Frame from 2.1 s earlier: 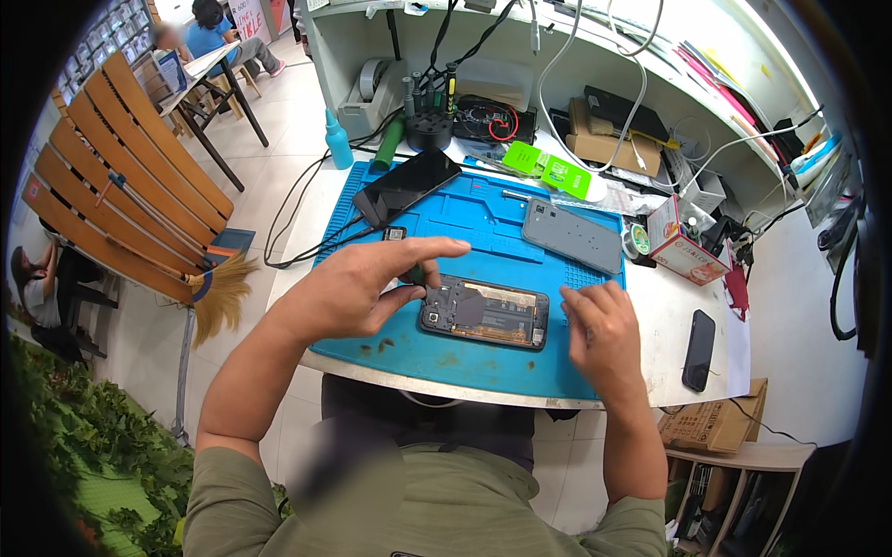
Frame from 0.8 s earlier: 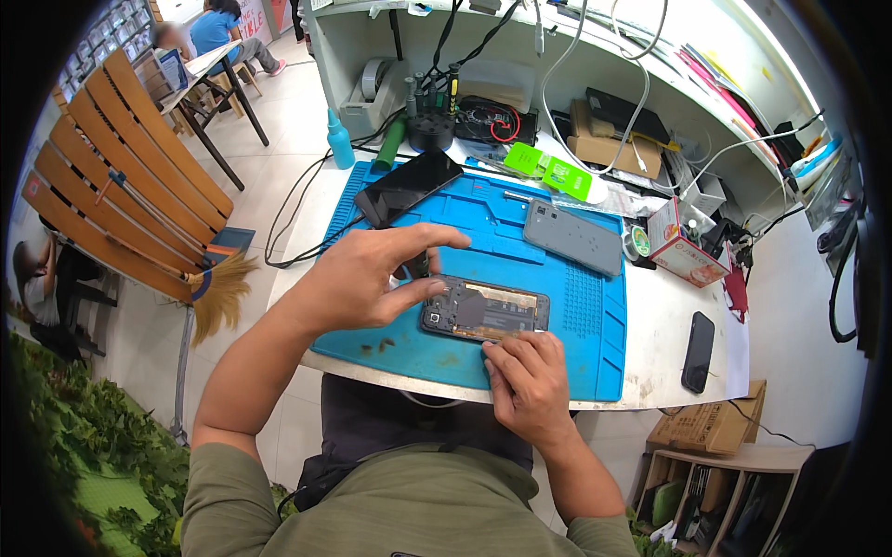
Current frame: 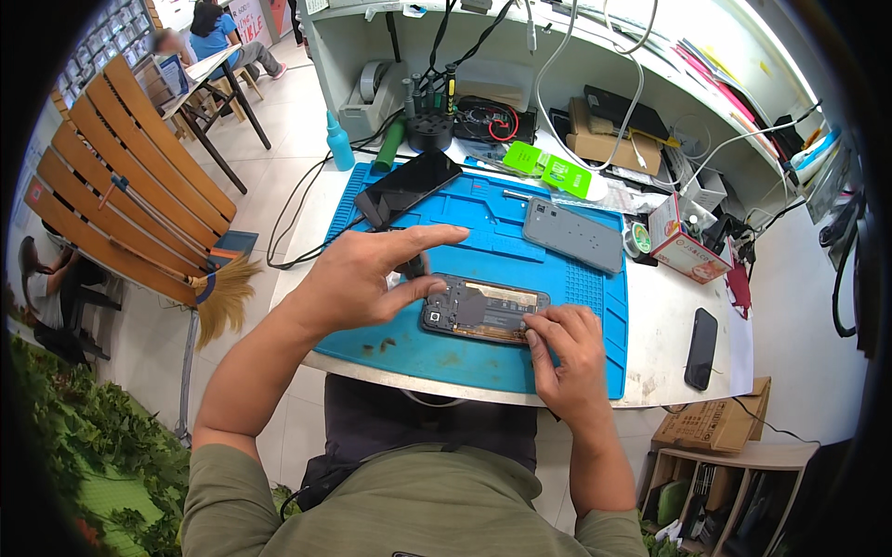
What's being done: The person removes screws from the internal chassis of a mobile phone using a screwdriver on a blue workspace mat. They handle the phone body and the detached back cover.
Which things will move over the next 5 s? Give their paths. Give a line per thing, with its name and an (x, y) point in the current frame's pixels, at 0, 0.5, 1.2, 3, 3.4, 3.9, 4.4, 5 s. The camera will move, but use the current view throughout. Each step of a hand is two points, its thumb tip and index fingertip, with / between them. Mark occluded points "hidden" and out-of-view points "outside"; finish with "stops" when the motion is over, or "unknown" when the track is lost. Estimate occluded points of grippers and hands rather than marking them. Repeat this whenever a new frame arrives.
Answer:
green and black precision screwdriver: (415, 266) (408, 259) (405, 266) (427, 270) (424, 268) (419, 272) (405, 255) (395, 244)
left hand: (430, 296)/(462, 234) (448, 288)/(435, 198) (432, 287)/(431, 216) (432, 298)/(467, 241) (431, 296)/(463, 238) (432, 299)/(457, 239) (434, 289)/(430, 216) (418, 270)/(406, 201)
right hand: (529, 340)/(529, 322) (469, 336)/(475, 311) (600, 249)/(599, 240) (445, 379)/(441, 363) (448, 377)/(444, 361) (455, 335)/(467, 292) (440, 331)/(451, 295) (579, 256)/(586, 254)

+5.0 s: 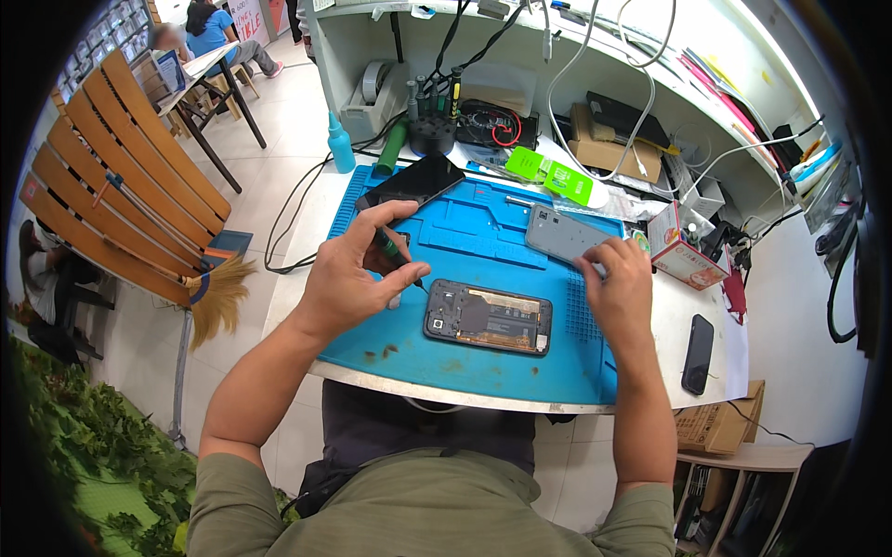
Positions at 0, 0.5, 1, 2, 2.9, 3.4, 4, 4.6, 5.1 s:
green and black precision screwdriver: (399, 249) (402, 253) (430, 261) (430, 255) (424, 257) (420, 258) (420, 246) (402, 238) (395, 231)
left hand: (421, 276)/(410, 206) (431, 277)/(425, 212) (442, 285)/(477, 232) (434, 283)/(466, 226) (427, 279)/(460, 221) (430, 289)/(458, 220) (454, 280)/(438, 189) (433, 258)/(408, 181) (429, 249)/(400, 176)
right hand: (580, 263)/(587, 261) (573, 274)/(575, 260) (549, 309)/(548, 293) (543, 321)/(542, 306) (537, 321)/(535, 307) (511, 321)/(513, 303) (474, 324)/(478, 309) (602, 246)/(604, 247) (498, 343)/(501, 290)

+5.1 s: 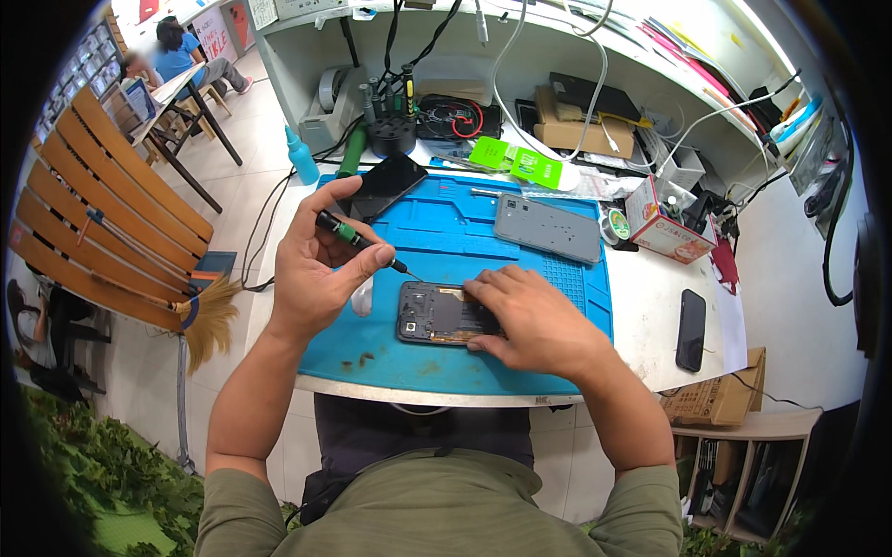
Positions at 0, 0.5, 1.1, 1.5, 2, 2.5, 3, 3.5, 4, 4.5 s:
opened phone body with exposed internals: (461, 315) (460, 322) (487, 307) (473, 319) (464, 315) stops
green and black precision screwdriver: (355, 238) (314, 217) (350, 240) (389, 285) (392, 294) (406, 308) (405, 299) (406, 302) (410, 304) (388, 285)
left hand: (390, 253)/(355, 182) (346, 215)/(304, 162) (382, 250)/(346, 181) (413, 312)/(418, 236) (415, 318)/(421, 252) (416, 330)/(450, 275) (415, 325)/(452, 268) (411, 319)/(448, 275) (417, 332)/(455, 283) (420, 312)/(416, 238)
right hand: (476, 339)/(474, 285) (444, 321)/(449, 286) (514, 348)/(552, 257) (499, 361)/(538, 286) (468, 390)/(478, 342) (431, 392)/(437, 353) (429, 394)/(435, 362) (439, 373)/(444, 343) (436, 360)/(439, 331) (433, 347)/(437, 325)

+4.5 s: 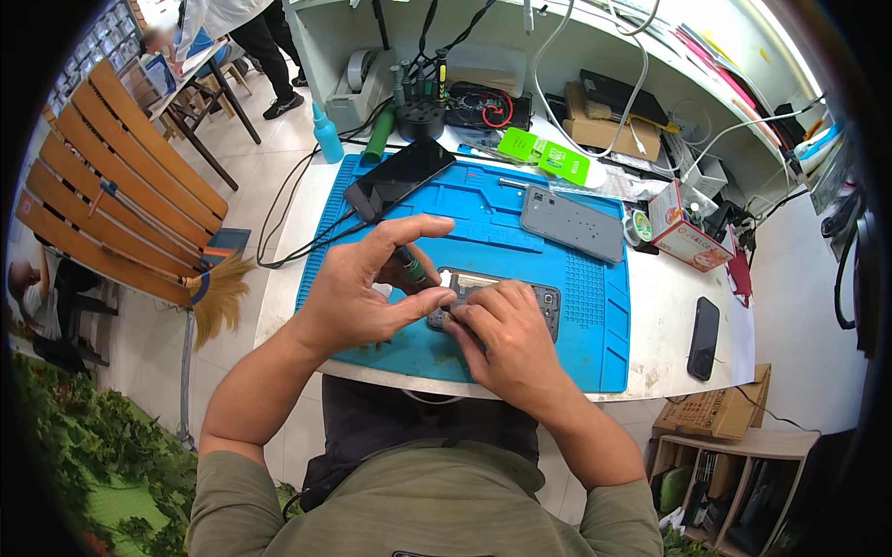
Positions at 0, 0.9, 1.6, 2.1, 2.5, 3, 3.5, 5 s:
opened phone body with exposed internals: (481, 288) (481, 288) (481, 288) (481, 288) (494, 306) stops
green and black precision screwdriver: (414, 269) (414, 288) (420, 290) (419, 283) (417, 281) (426, 292) (405, 258) (428, 270)
left hand: (444, 299)/(447, 223) (433, 312)/(459, 260) (429, 312)/(471, 263) (429, 313)/(464, 256) (417, 314)/(467, 254) (424, 320)/(473, 257) (435, 288)/(431, 202) (445, 290)/(473, 247)
right hand: (452, 335)/(458, 313) (586, 238)/(582, 224) (479, 357)/(465, 330) (487, 356)/(477, 310) (541, 347)/(552, 271) (528, 343)/(540, 280) (461, 320)/(474, 313) (452, 358)/(450, 323)

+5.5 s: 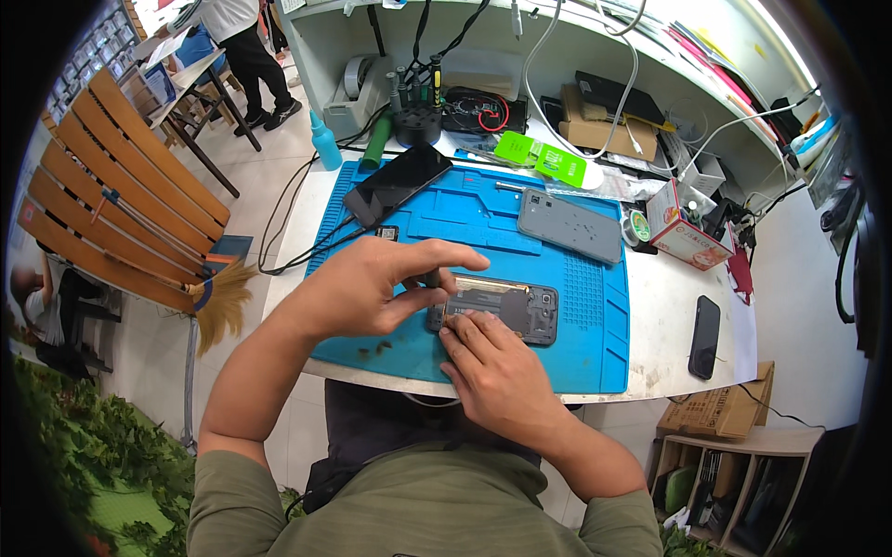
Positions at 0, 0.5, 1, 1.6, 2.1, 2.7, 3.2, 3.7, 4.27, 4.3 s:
green and black precision screwdriver: (431, 278) (427, 273) (428, 271) (426, 272) (420, 269) (428, 272) (406, 250) (414, 257) stops
left hand: (454, 301)/(472, 259) (442, 296)/(468, 256) (436, 293)/(472, 247) (441, 301)/(475, 245) (426, 291)/(459, 237) (430, 304)/(470, 240) (439, 283)/(430, 199) (437, 283)/(437, 208) (438, 288)/(445, 221) (438, 288)/(445, 222)
right hand: (449, 370)/(448, 332) (450, 370)/(449, 332) (445, 377)/(451, 331) (447, 389)/(451, 344) (455, 371)/(459, 335) (482, 311)/(485, 285) (464, 316)/(466, 295) (576, 229)/(576, 223) (567, 247)/(560, 230) (563, 250)/(556, 233)

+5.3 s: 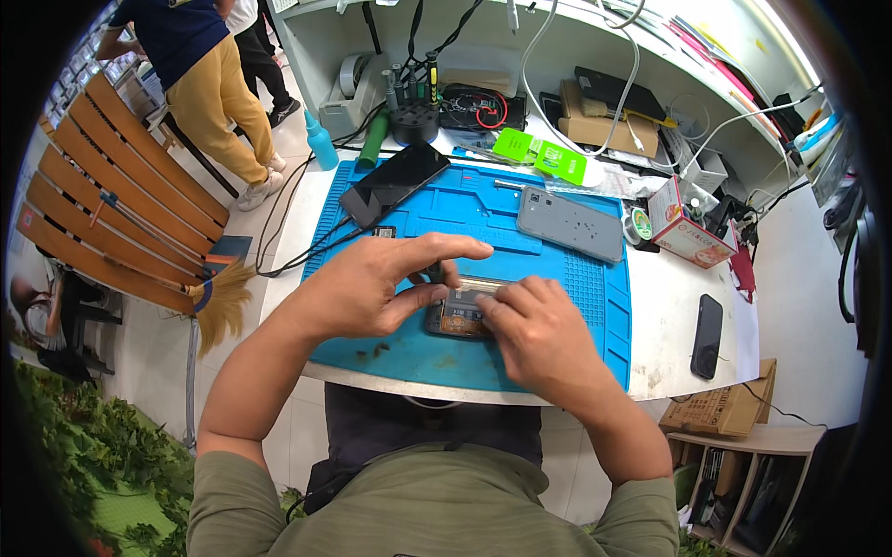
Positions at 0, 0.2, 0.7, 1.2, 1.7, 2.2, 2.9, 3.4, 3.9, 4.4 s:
green and black precision screwdriver: (433, 273) (434, 270) (445, 274) (435, 269) (431, 267) (439, 274) (431, 272) (403, 250) (415, 262) (414, 263)
left hand: (450, 307)/(485, 251) (448, 302)/(484, 244) (443, 299)/(492, 248) (451, 292)/(484, 239) (443, 288)/(479, 238) (453, 304)/(490, 243) (448, 303)/(476, 236) (439, 274)/(425, 193) (441, 287)/(441, 217) (441, 286)/(441, 218)
right hand: (501, 330)/(485, 302) (479, 352)/(466, 320) (439, 371)/(450, 319) (436, 386)/(452, 333) (435, 390)/(450, 337) (473, 345)/(476, 309) (472, 314)/(469, 290) (467, 305)/(473, 297) (512, 279)/(512, 276) (497, 287)/(498, 285)

